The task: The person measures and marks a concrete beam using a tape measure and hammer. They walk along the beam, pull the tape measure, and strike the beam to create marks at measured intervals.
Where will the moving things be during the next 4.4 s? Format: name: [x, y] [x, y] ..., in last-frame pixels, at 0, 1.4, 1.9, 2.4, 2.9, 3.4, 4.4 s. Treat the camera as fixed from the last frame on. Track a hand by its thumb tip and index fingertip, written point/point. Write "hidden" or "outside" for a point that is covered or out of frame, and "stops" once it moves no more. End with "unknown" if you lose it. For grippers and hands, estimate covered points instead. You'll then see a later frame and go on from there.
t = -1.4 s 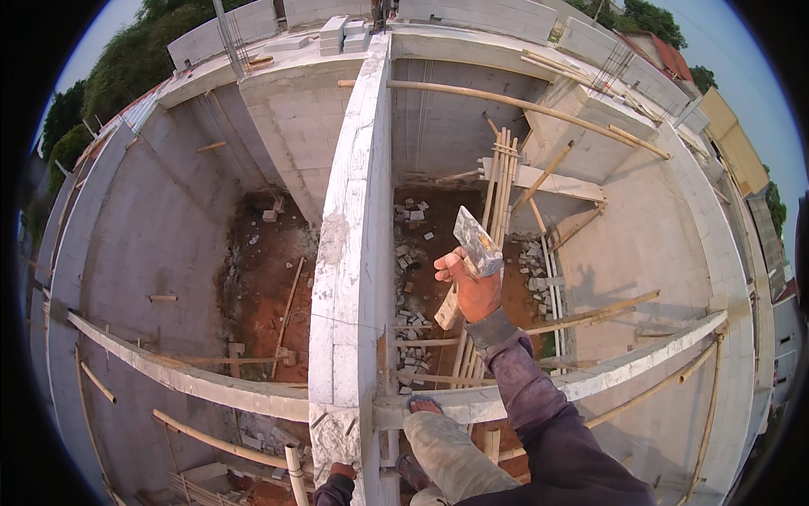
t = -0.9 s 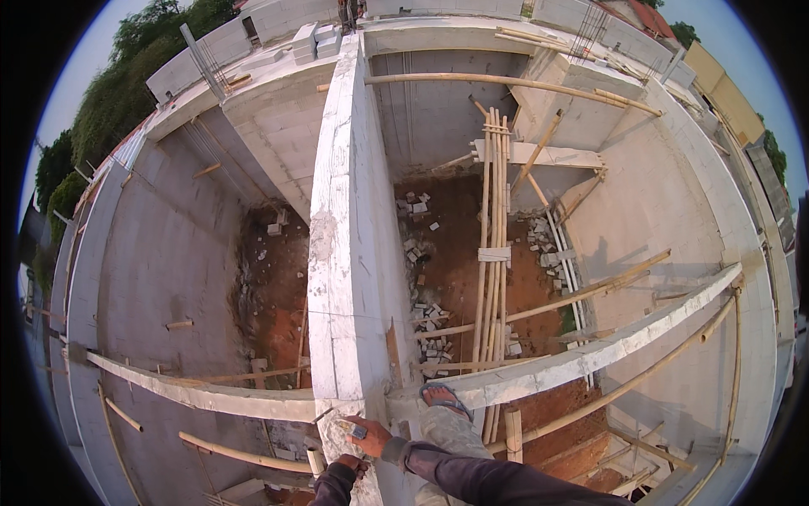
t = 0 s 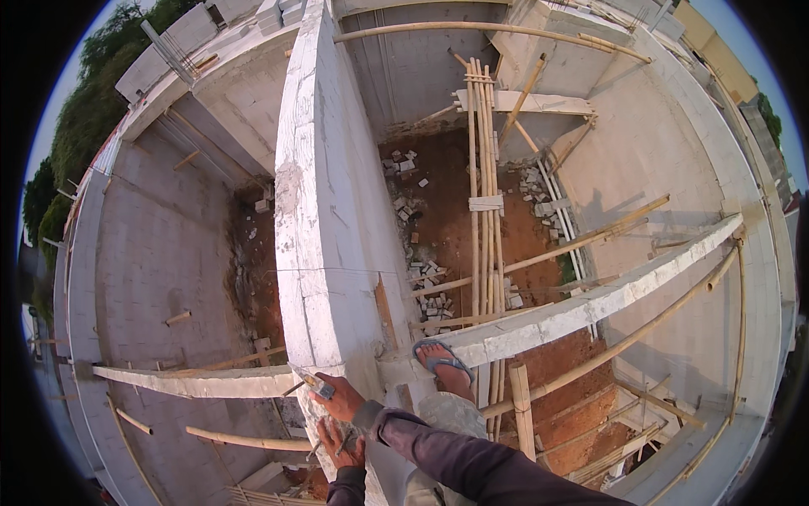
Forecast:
hatchet-style hammer with wooden handle: [321, 390] [336, 373] [428, 329] [592, 376] [567, 434] [565, 435] [540, 483]
left hand: [360, 439]/[333, 421] [355, 419]/[336, 406] [348, 420]/[330, 407] [342, 420]/[328, 409] [361, 412]/[347, 400] [402, 386]/[386, 387] [549, 414]/[519, 428]
right hand: [310, 391]/[311, 375] [319, 378]/[325, 382] [410, 302]/[411, 309] [595, 358]/[593, 362] [570, 420]/[566, 422] [565, 423]/[560, 426] [537, 484]/[530, 491]

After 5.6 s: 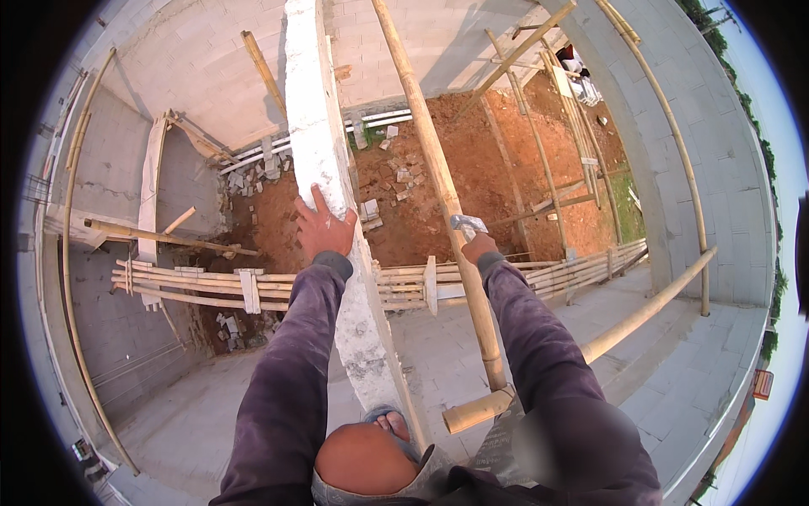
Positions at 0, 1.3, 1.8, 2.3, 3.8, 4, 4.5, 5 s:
hatchet-style hammer with wooden handle: [470, 233] [431, 175] [446, 133] [327, 57] [337, 80] [340, 85] [336, 87] [330, 84]
left hand: [347, 213]/[312, 187] [354, 220]/[317, 195] [330, 118]/[305, 95] [333, 130]/[310, 103] [319, 26]/[297, 12] [318, 28]/[298, 11] [319, 30]/[296, 14] [316, 33]/[295, 18]
right hand: [463, 247]/[474, 240] [440, 196]/[449, 192] [437, 142]/[451, 147] [310, 62]/[333, 67] [316, 86]/[335, 92] [322, 92]/[334, 93] [316, 92]/[330, 97] [311, 87]/[326, 95]

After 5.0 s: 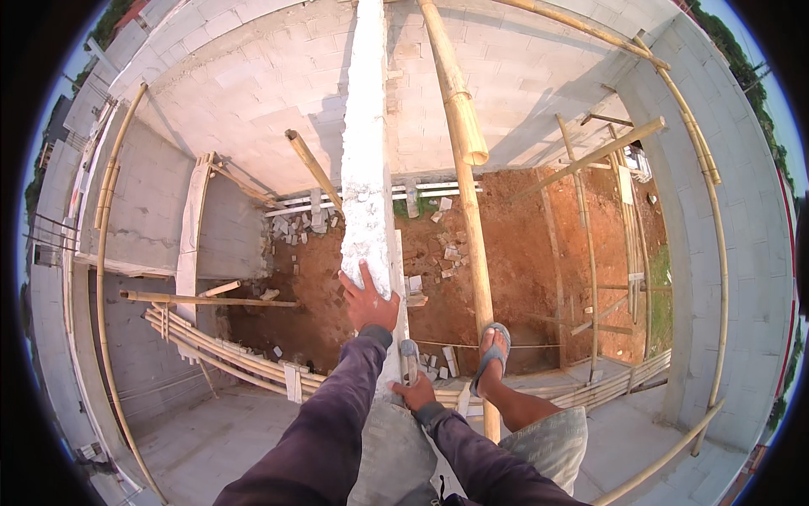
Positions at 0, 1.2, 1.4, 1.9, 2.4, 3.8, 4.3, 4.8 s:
hatchet-style hammer with wooden handle: [410, 369] [477, 129] [481, 129] [481, 138] [482, 142] [462, 78] [465, 88] [461, 89]
left hand: [392, 295]/[360, 262] [385, 184]/[355, 158] [384, 184]/[355, 156] [385, 191]/[355, 163] [386, 194]/[356, 167] [383, 69]/[358, 54] [384, 75]/[358, 59] [365, 53]/[344, 42]
right hand: [390, 383]/[404, 377] [462, 143]/[480, 138] [463, 143]/[483, 140] [464, 149]/[484, 147] [465, 153]/[485, 150] [449, 87]/[465, 86] [452, 95]/[466, 94] [449, 97]/[462, 94]

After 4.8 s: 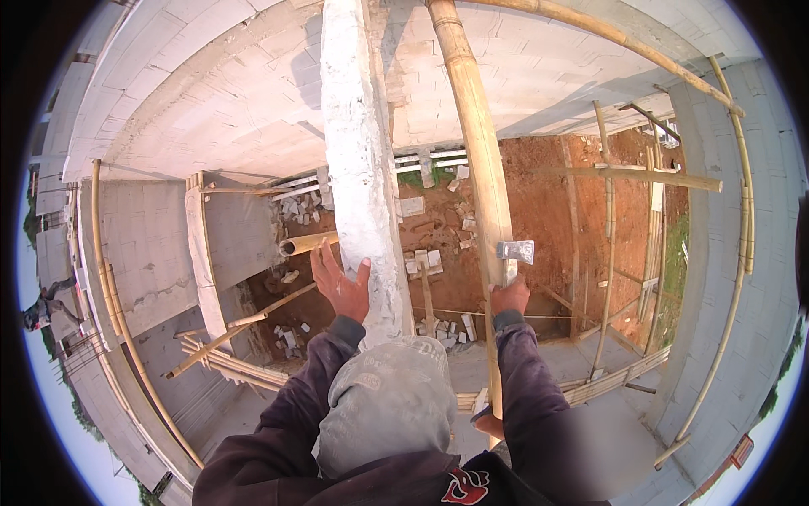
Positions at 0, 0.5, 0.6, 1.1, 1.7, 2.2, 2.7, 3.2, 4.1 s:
hatchet-style hammer with wooden handle: [511, 268] [517, 274] [519, 275] [520, 193] [503, 167] [481, 104] [475, 101] [480, 108] [461, 7]
left hand: [368, 256]/[326, 235] [376, 111]/[327, 92] [377, 111]/[329, 94] [379, 113]/[329, 95] [378, 115]/[328, 96] [372, 118]/[323, 97] [369, 120]/[320, 98] [354, 37]/[313, 29] [363, 52]/[327, 34]
right hand: [494, 287]/[511, 279] [499, 291]/[516, 282] [499, 291]/[516, 283] [498, 209]/[515, 205] [491, 184]/[505, 180] [472, 119]/[485, 116] [467, 117]/[480, 116] [469, 125]/[484, 122] [458, 16]/[466, 8]

